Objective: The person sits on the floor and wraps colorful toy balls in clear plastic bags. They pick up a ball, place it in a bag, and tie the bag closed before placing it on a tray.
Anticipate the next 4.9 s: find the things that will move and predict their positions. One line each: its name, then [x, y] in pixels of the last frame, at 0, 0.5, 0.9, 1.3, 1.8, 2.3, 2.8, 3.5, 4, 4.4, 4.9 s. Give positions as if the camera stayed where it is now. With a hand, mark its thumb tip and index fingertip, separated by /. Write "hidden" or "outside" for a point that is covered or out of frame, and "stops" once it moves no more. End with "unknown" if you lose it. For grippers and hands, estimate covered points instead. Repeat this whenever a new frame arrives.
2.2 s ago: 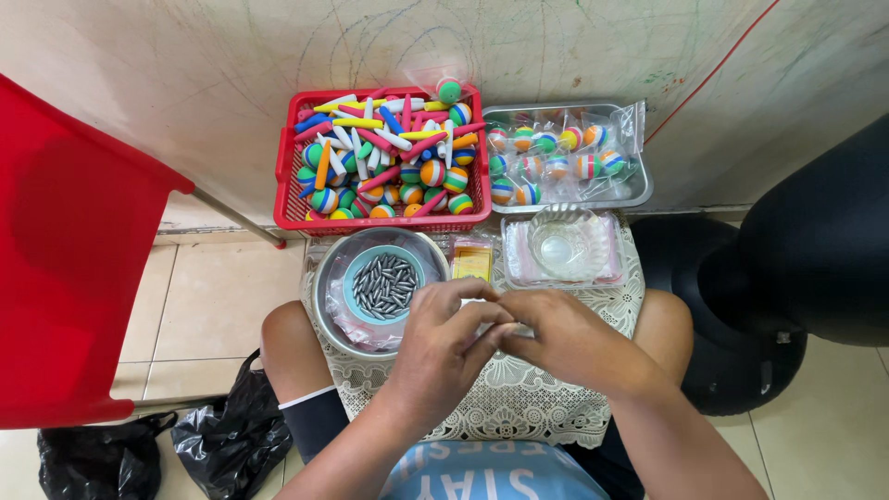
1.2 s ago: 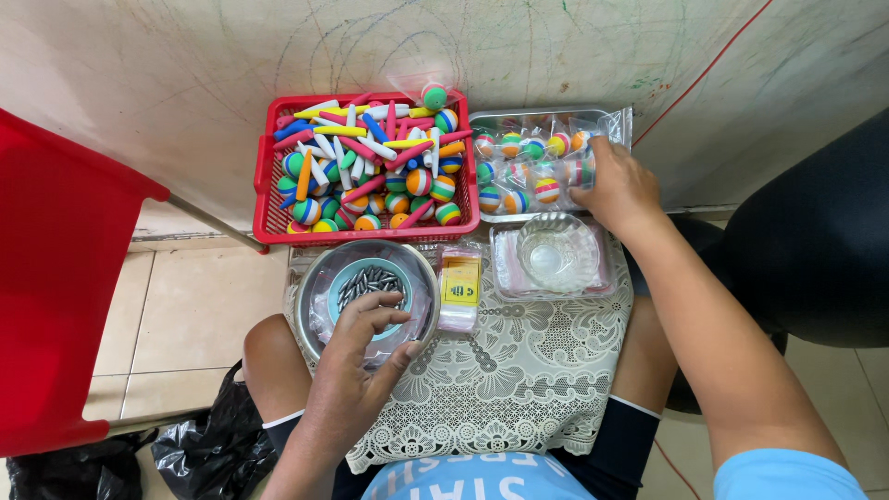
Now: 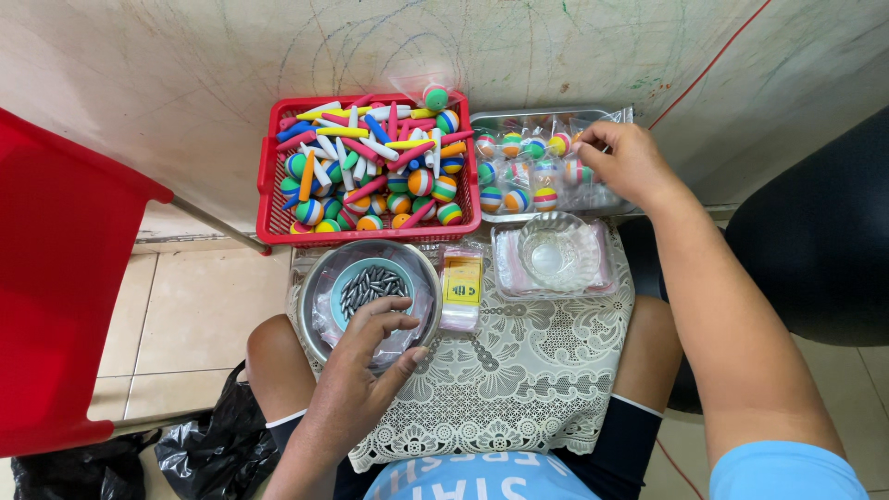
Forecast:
rainbow striped ball: [449, 214] [449, 214] [449, 214] [449, 214] [449, 214] [449, 214] hidden hidden [441, 212] [395, 284] [356, 307]
left hand: [420, 350]/[417, 324] [427, 355]/[426, 330] [429, 355]/[428, 332] [426, 357]/[428, 333] [410, 354]/[410, 327] [365, 349]/[361, 329] [365, 357]/[364, 337] [365, 353]/[366, 335] [321, 343]/[320, 328] [329, 341]/[326, 328] [335, 340]/[332, 327]
right hand: [578, 147]/[577, 157] [549, 192]/[549, 198] [522, 189]/[530, 203] [519, 195]/[521, 202] [524, 180]/[557, 193] [494, 210]/[472, 207] [436, 215]/[463, 229] [421, 216]/[459, 219] [440, 214]/[426, 214] [398, 303]/[390, 265] [373, 331]/[374, 295]

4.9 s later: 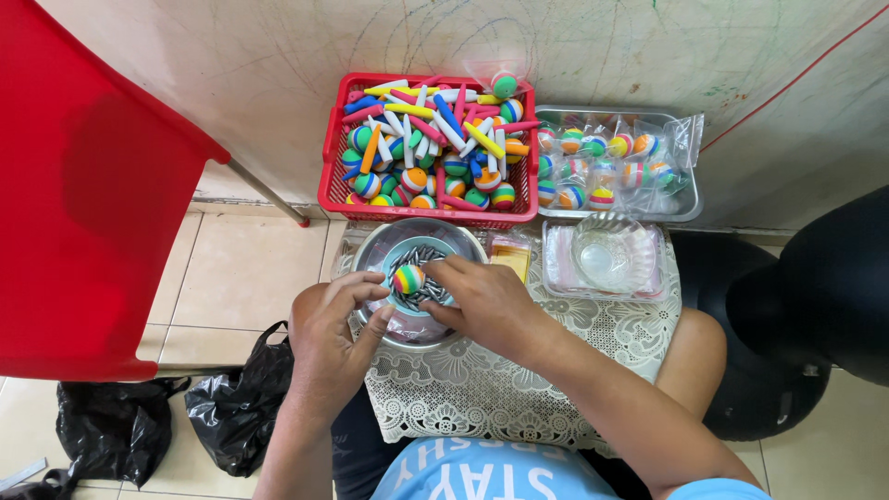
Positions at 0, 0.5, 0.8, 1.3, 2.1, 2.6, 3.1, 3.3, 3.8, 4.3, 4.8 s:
ribbed glass dish: [611, 251] [611, 251] [611, 251] [611, 251] [643, 224] [690, 232] [652, 236] [615, 246] [610, 252] [612, 253] [618, 254]
clear plastic zip bag: hidden hidden hidden hidden hidden hidden [578, 200] [517, 211] [492, 273] [490, 281] [505, 317]
left hand: [389, 307]/[386, 294] [397, 310]/[397, 296] [413, 312]/[413, 298] [451, 332]/[451, 316] [562, 271]/[556, 257] [570, 253]/[569, 225] [567, 204]/[561, 199] [488, 215]/[480, 212] [447, 261]/[446, 256] [456, 264]/[457, 264] [479, 287]/[485, 284]
right hand: [421, 305]/[424, 271] [483, 359]/[482, 343] [526, 374]/[520, 355] [604, 334]/[599, 318] [676, 228]/[670, 228] [727, 239]/[722, 240] [690, 237]/[685, 236] [650, 248]/[645, 252] [639, 250]/[638, 256] [654, 246]/[670, 248] [530, 323]/[523, 320]

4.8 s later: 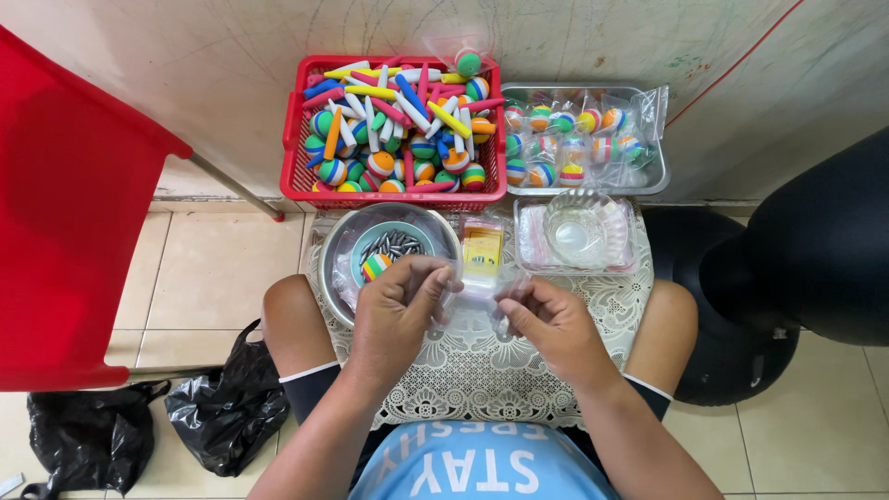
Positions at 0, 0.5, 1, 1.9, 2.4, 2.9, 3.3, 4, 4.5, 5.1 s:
rainbow striped ball: [376, 268] [376, 268] [376, 268] [376, 268] [376, 268] [376, 268] [376, 268] [376, 268] [375, 271] [438, 247]
clear plastic zip bag: [475, 300] [471, 353] [498, 340] [492, 334] [487, 328] [473, 299] [494, 325] [435, 331] [303, 304] [386, 281]
left hand: [446, 272]/[452, 268] [433, 348]/[421, 307] [523, 365]/[506, 311] [504, 357]/[498, 305] [514, 357]/[488, 286] [470, 332]/[430, 264] [488, 333]/[500, 303] [460, 338]/[435, 304] [345, 304]/[305, 271] [425, 296]/[373, 244]
right hand: [501, 305]/[495, 302] [514, 347]/[511, 349] [506, 344]/[510, 362] [497, 359]/[489, 340] [506, 341]/[492, 330] [515, 329]/[492, 313] [490, 361]/[466, 346] [458, 376]/[431, 344] [384, 289]/[372, 262] [436, 265]/[444, 224]

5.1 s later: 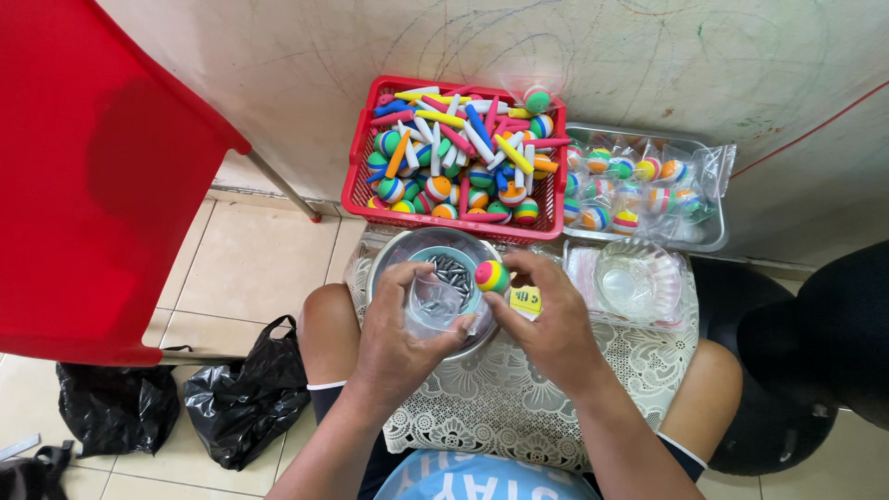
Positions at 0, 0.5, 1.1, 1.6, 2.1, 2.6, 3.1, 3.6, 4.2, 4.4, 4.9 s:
rainbow striped ball: [492, 276] [514, 308] [525, 308] [542, 312] [529, 326] [527, 326] [539, 325] [532, 340] hidden hidden hidden
clear plastic zip bag: [436, 304] [494, 313] [524, 302] [539, 303] [538, 307] [539, 319] [544, 314] [554, 324] [551, 351] stops
left hand: [472, 324]/[428, 266] [520, 322]/[495, 279] [521, 356]/[496, 260] [509, 352]/[499, 277] [551, 338]/[541, 289] [555, 347]/[544, 312] [543, 333]/[537, 280] [565, 310]/[560, 301] [555, 343]/[546, 339] [557, 347]/[546, 343] [557, 349]/[546, 348]
right hand: [488, 295]/[501, 254] [505, 332]/[528, 302] [560, 305]/[546, 304] [587, 315]/[571, 318] [571, 320]/[553, 316] [576, 308]/[565, 313] [585, 305]/[570, 311] [567, 315]/[581, 288] [548, 348]/[550, 348] [551, 351]/[554, 353] [552, 351]/[555, 358]

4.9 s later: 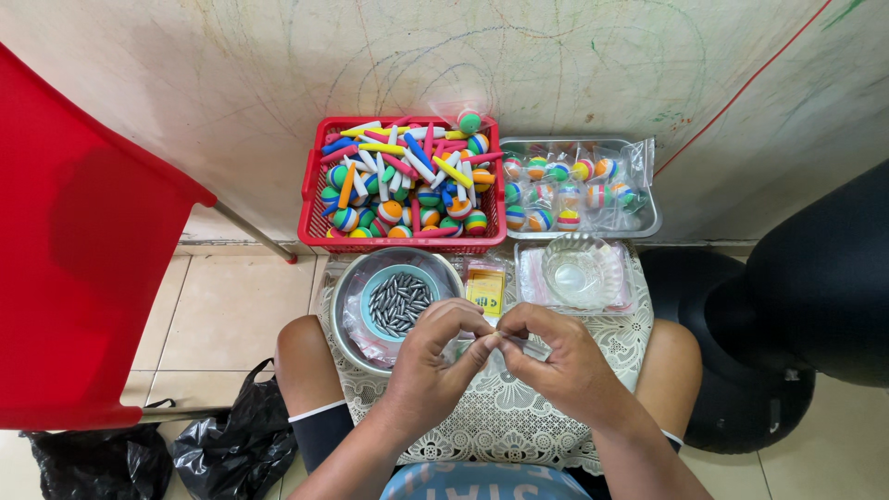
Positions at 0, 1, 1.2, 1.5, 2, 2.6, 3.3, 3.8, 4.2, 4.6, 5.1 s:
rainbow striped ball: hidden hidden [442, 344] [495, 314] [562, 276] [614, 198] [593, 216] stops
clear plastic zip bag: [497, 347] [475, 343] [474, 345] [485, 354] [569, 275] [618, 199] [599, 208] stops
left hand: [498, 341]/[490, 342] [454, 322]/[454, 322] [453, 318]/[451, 320] [473, 332]/[468, 331] [468, 350]/[449, 300] [477, 342]/[473, 313] [473, 351]/[464, 320] [472, 352]/[465, 319] [473, 356]/[467, 325] [446, 345]/[439, 315] [373, 329]/[366, 310]
right hand: [497, 345]/[501, 351] [495, 357]/[499, 363] [501, 359]/[506, 367] [505, 367]/[507, 354] [590, 278]/[580, 264] [636, 193]/[631, 195] [609, 211]/[625, 187] [596, 217]/[594, 212] [598, 215]/[596, 218] [628, 183]/[628, 191] [605, 225]/[600, 224]

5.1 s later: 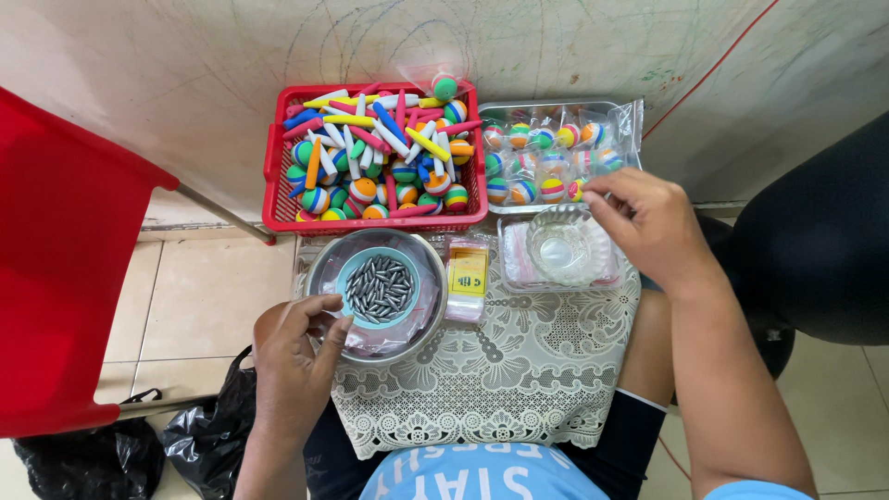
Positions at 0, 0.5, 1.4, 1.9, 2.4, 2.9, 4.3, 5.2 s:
ribbed glass dish: [568, 244] [568, 244] [568, 244] [568, 244] [568, 244] [568, 244] [568, 244] [648, 215]
left hand: [346, 320]/[339, 300] [353, 329]/[353, 328] [358, 310]/[359, 308] [361, 308]/[361, 303] [365, 307]/[364, 302] [365, 309]/[366, 302] [370, 307]/[368, 301] [541, 258]/[516, 232]
right hand: [589, 198]/[584, 196] [631, 260]/[632, 252] [575, 251]/[571, 239] [453, 203]/[429, 206] [366, 194]/[371, 199] [315, 211]/[305, 209] [528, 291]/[525, 279] [686, 215]/[684, 221]

